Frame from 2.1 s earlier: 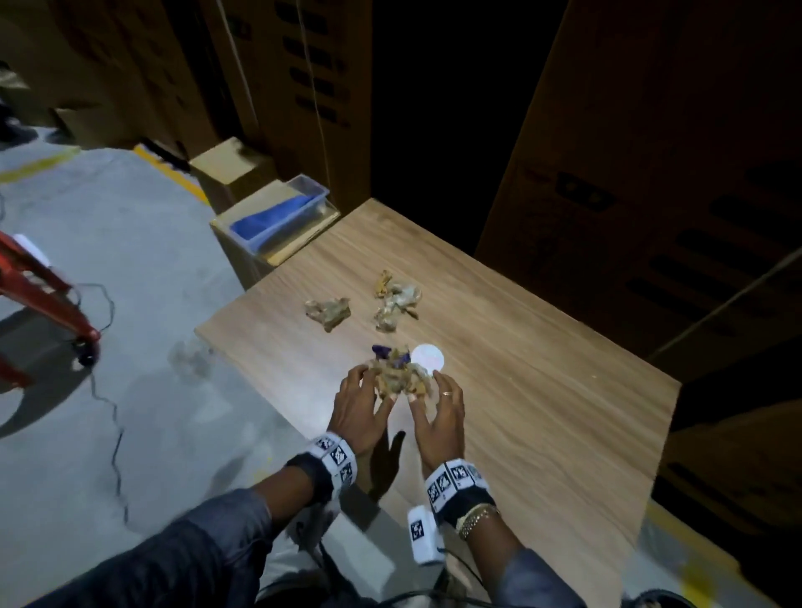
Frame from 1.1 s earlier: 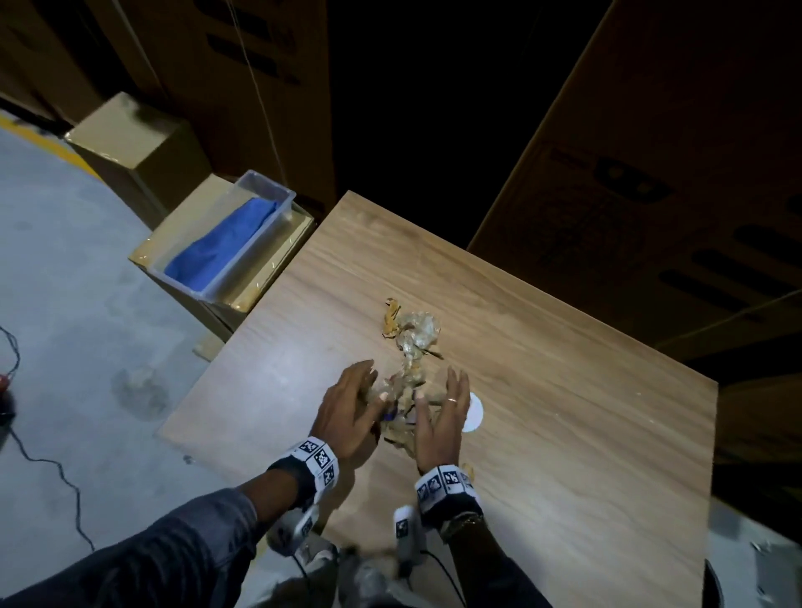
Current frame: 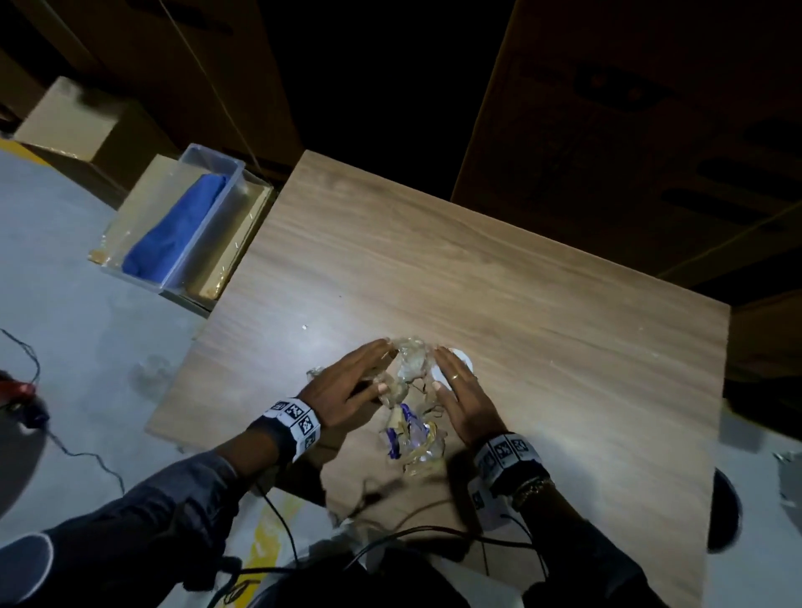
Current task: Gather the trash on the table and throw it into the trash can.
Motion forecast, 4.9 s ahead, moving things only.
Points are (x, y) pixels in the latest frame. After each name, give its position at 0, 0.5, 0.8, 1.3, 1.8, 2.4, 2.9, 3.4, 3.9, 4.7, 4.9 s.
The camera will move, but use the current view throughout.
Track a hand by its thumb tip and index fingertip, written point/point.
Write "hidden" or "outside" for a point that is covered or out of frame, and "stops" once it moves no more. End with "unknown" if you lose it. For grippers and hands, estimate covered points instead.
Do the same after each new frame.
bunch of crumpled paper and wrappers: (411, 401) (401, 410) (400, 384) (418, 361) (423, 342) (421, 345) (420, 340) (427, 344) (419, 360) (445, 387) (464, 404)
orange-brown crumpled scrap: hidden (357, 351) (382, 351) hidden hidden hidden hidden hidden hidden (401, 375) (416, 377)
left hand: (386, 384)/(389, 341) (361, 403)/(339, 353) (388, 404)/(367, 355) (422, 374)/(395, 308) (413, 343)/(416, 317) (412, 344)/(412, 324) (410, 342)/(414, 319) (415, 345)/(419, 323) (415, 364)/(411, 335) (437, 384)/(443, 353) (455, 401)/(463, 365)
right hand: (438, 383)/(435, 349) (401, 469)/(461, 411) (390, 418)/(450, 367) (415, 382)/(455, 334) (429, 351)/(440, 318) (423, 350)/(438, 320) (426, 345)/(430, 322) (430, 352)/(435, 324) (427, 364)/(426, 336) (452, 385)/(450, 358) (469, 406)/(470, 375)

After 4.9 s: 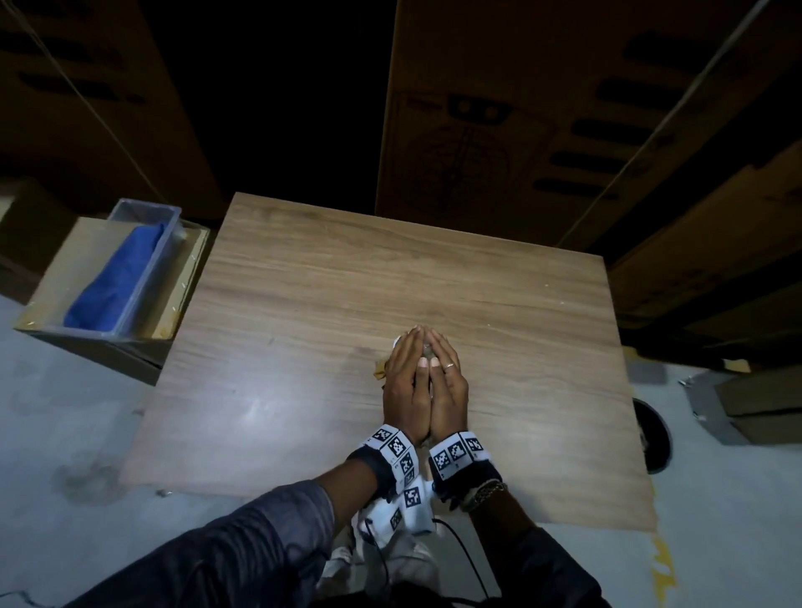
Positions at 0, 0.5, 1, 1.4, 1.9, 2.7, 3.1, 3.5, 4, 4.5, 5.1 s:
bunch of crumpled paper and wrappers: (427, 361) (487, 365) (548, 381) (642, 393) (794, 447) outside outside outside (747, 424) (660, 431) (647, 436)
orange-brown crumpled scrap: (381, 369) (435, 349) (460, 359) (463, 378) stops
left hand: (419, 357)/(419, 333) (479, 361)/(482, 330) (540, 378)/(545, 340) (643, 393)/(639, 353) outside/(796, 407) outside outside outside (770, 414)/(747, 402) (664, 414)/(654, 404) outside/(796, 408)
right hand: (432, 360)/(427, 336) (491, 366)/(488, 338) (549, 379)/(555, 350) (646, 394)/(644, 363) (790, 442)/(793, 414) outside outside outside (765, 419)/(751, 407) (675, 416)/(667, 409) outside

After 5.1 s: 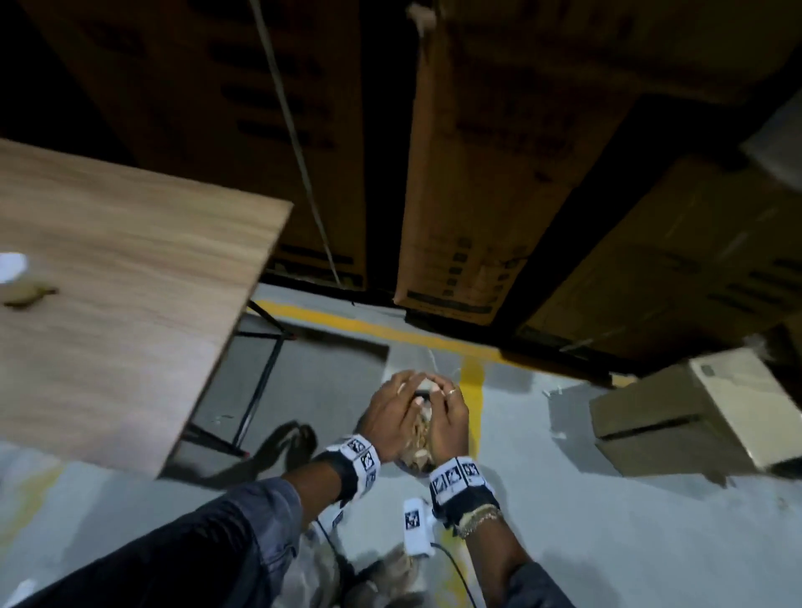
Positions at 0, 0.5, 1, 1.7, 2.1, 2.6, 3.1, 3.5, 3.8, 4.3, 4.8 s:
orange-brown crumpled scrap: (25, 295) (25, 295) (25, 295) (25, 295) (25, 295) (31, 294) (42, 297) hidden hidden hidden hidden
left hand: (416, 395)/(421, 373) (240, 378)/(237, 341) outside/(19, 353) outside outside outside outside outside/(11, 260) outside/(14, 259) outside/(10, 264) outside
right hand: (434, 388)/(425, 378) (286, 360)/(282, 338) (62, 388)/(74, 358) outside outside (13, 289)/(47, 273) (34, 290)/(47, 267) outside/(23, 260) outside/(20, 257) outside outside

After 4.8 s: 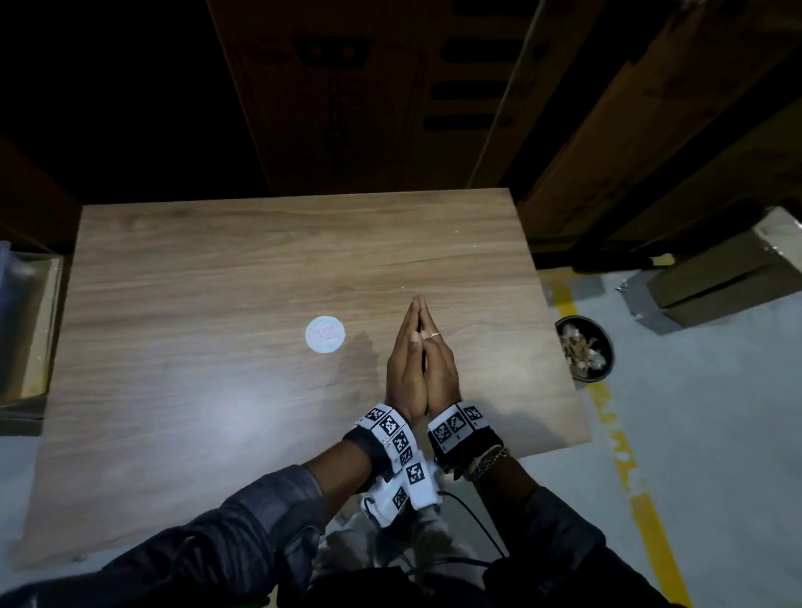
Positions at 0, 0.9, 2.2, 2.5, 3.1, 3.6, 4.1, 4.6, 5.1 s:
left hand: (416, 332)/(417, 306) (708, 379)/(701, 349) (767, 289)/(752, 275) (730, 285)/(718, 272) (621, 320)/(613, 310) (680, 308)/(673, 292) (757, 278)/(740, 260) (715, 329)/(692, 314) (624, 442)/(583, 427)
right hand: (420, 334)/(414, 300) (706, 383)/(705, 347) (765, 293)/(750, 274) (725, 290)/(711, 276) (614, 323)/(607, 311) (681, 309)/(666, 295) (765, 281)/(754, 265) (725, 317)/(705, 300) (627, 413)/(606, 393)

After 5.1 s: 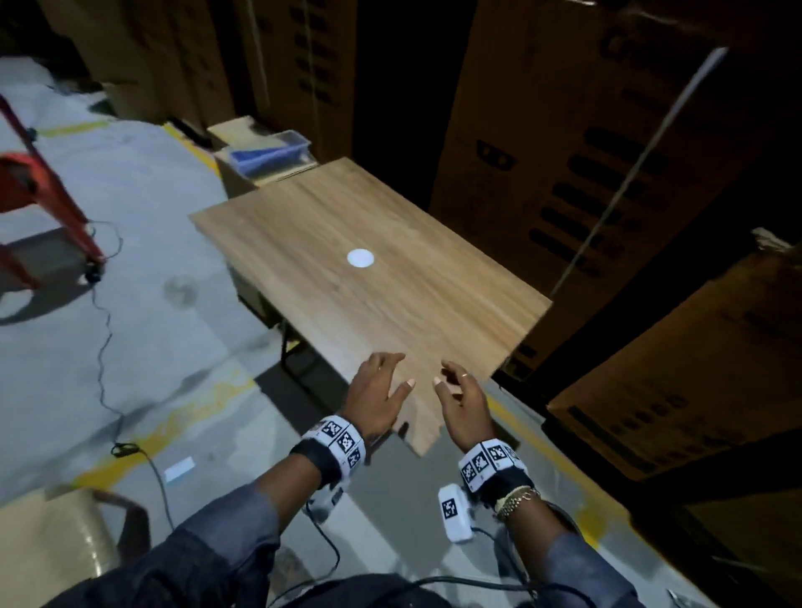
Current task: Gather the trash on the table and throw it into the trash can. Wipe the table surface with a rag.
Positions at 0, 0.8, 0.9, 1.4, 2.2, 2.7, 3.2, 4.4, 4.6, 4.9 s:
blue rag: (264, 158) (264, 158) (264, 158) (264, 158) (264, 158) (264, 158) (268, 151) (275, 148) (290, 172) (311, 197)
left hand: (412, 377)/(404, 357) (288, 290)/(281, 275) (284, 285)/(278, 265) (254, 204)/(252, 183) (255, 150)/(263, 139) (270, 129)/(276, 129) (272, 131)/(279, 131) (293, 116)/(286, 125) (300, 142)/(300, 147) (307, 171)/(315, 167)
right hand: (436, 378)/(439, 361) (309, 309)/(316, 297) (300, 294)/(310, 283) (271, 208)/(277, 201) (268, 146)/(277, 139) (287, 138)/(302, 136) (295, 146)/(295, 142) (290, 137)/(298, 140) (305, 161)/(309, 161) (317, 189)/(327, 185)

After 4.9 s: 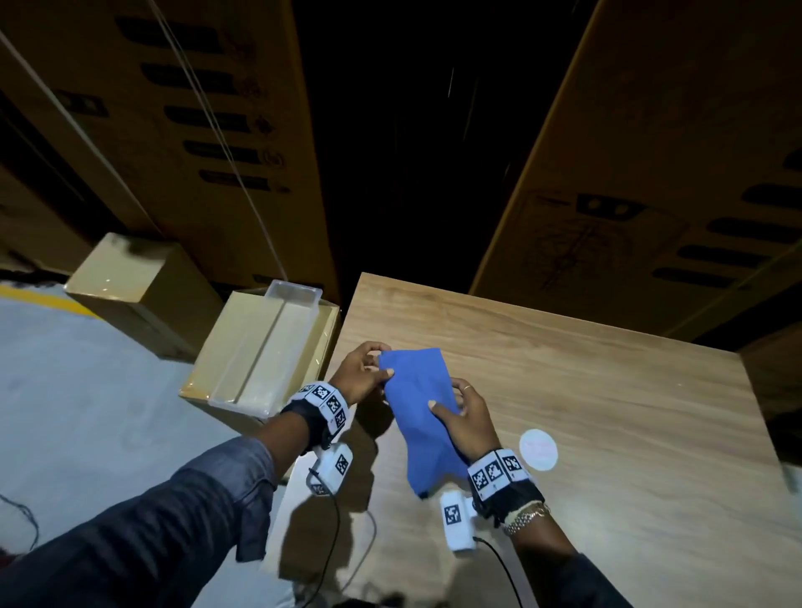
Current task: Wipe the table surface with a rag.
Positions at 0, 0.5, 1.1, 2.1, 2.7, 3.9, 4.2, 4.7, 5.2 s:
blue rag: (425, 415) (430, 388) (444, 382) (463, 323) (383, 308) (515, 360) (477, 360) (364, 360) (439, 374)
left hand: (387, 374)/(387, 354) (382, 385)/(388, 366) (380, 387)/(371, 358) (377, 385)/(367, 357) (372, 384)/(367, 359) (369, 386)/(365, 357) (363, 413)/(360, 380) (355, 451)/(352, 417) (352, 455)/(350, 419)
right hand: (431, 402)/(438, 383) (437, 395)/(444, 368) (426, 376)/(437, 347) (449, 314)/(473, 302) (364, 304)/(362, 283) (503, 351)/(518, 337) (466, 348)/(484, 335) (350, 358)/(346, 333) (428, 371)/(417, 351)

